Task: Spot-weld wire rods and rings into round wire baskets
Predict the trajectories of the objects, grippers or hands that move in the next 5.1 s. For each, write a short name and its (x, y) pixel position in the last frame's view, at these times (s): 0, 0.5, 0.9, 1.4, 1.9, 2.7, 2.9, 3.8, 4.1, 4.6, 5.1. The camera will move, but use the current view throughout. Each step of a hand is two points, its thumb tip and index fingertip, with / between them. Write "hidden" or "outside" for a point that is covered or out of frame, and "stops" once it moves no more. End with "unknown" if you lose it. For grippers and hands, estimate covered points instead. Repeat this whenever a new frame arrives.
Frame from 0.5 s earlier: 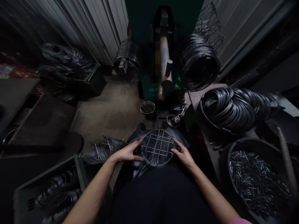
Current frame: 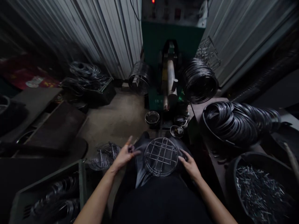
round wire basket: (161, 157) (160, 157) (161, 156) (160, 155) (161, 155) (160, 155) (160, 155) (159, 141) (159, 134) (166, 129) (168, 131)
thin wire ring: (161, 156) (154, 134) (161, 143) (160, 153) (161, 154) (161, 154) (160, 155) hidden hidden hidden hidden
left hand: (139, 150)/(135, 137) (137, 138)/(136, 145) (147, 144)/(147, 138) (151, 145)/(151, 140) (153, 146)/(153, 140) (152, 147)/(151, 140) (151, 148)/(151, 142) unknown
right hand: (179, 155)/(179, 148) (167, 153)/(164, 148) (176, 148)/(172, 145) (175, 152)/(173, 144) (175, 155)/(175, 146) (175, 157)/(175, 147) (174, 157)/(174, 148) (193, 146)/(193, 145) (193, 145)/(193, 143) (183, 145)/(181, 139) (172, 135)/(170, 133)

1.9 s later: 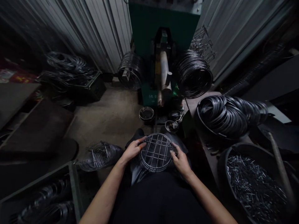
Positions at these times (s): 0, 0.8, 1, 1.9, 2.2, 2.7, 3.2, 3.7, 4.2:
round wire basket: (156, 152) (156, 152) (156, 152) (154, 139) (153, 132) (161, 126) (163, 128) (159, 123) (160, 117)
right hand: (171, 151)/(170, 142) (170, 153)/(170, 143) (170, 153)/(170, 144) (188, 140)/(188, 139) (188, 140)/(188, 138) (178, 141)/(176, 135) (167, 131)/(165, 130) (162, 129)/(159, 127) (163, 121)/(159, 120)

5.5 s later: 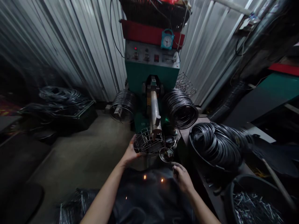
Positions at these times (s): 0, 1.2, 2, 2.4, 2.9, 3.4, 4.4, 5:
round wire basket: hidden (154, 158) (155, 162) (153, 157) (151, 151) (151, 153) hidden (152, 140)
right hand: (173, 166)/(171, 164) (163, 167)/(160, 162) (159, 171)/(154, 165) (155, 164)/(152, 161) (154, 153)/(151, 151) (155, 152)/(152, 150) (178, 172)/(177, 170) (175, 180)/(174, 178)

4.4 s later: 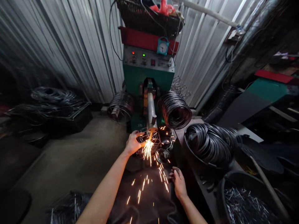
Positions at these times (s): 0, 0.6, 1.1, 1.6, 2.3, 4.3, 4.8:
round wire basket: hidden (148, 140) (144, 142) (146, 157) (148, 157) (142, 143) (146, 159)
right hand: (173, 170)/(172, 169) (171, 178)/(169, 176) (172, 190)/(170, 187) (161, 171)/(157, 163) (152, 164)/(147, 159) (163, 171)/(160, 165) (150, 160)/(148, 158)

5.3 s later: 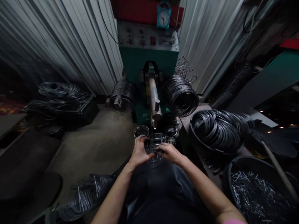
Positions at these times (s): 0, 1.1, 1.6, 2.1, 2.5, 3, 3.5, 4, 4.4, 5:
round wire basket: (156, 146) (153, 135) (153, 132) (151, 130) (150, 141) (155, 146) (154, 143) (153, 140) (153, 136) (154, 130)
left hand: (153, 153)/(149, 139) (151, 135)/(148, 125) (152, 131)/(149, 121) (148, 138)/(138, 124) (145, 148)/(138, 132) (151, 152)/(151, 138) (150, 148)/(150, 134) (151, 142)/(150, 129) (152, 137)/(149, 126) (150, 131)/(147, 121)
right hand: (158, 153)/(154, 151) (158, 139)/(158, 131) (171, 147)/(171, 147) (181, 158)/(179, 157) (171, 161)/(168, 158) (160, 148)/(156, 148) (158, 147)/(154, 146) (157, 140)/(153, 139) (158, 135)/(157, 130) (171, 150)/(168, 150)

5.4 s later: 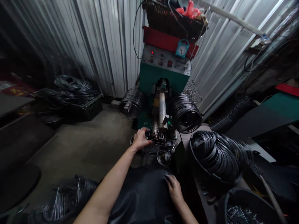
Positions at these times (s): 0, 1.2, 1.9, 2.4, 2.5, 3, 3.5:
round wire basket: (155, 139) hidden (149, 159) (155, 155) (155, 157) (154, 158) (153, 155)
right hand: (166, 178)/(163, 176) (169, 182)/(166, 178) (157, 163)/(154, 156) (159, 161)/(156, 159) (159, 161)/(155, 159) (157, 167)/(151, 159) (156, 158)/(152, 155)

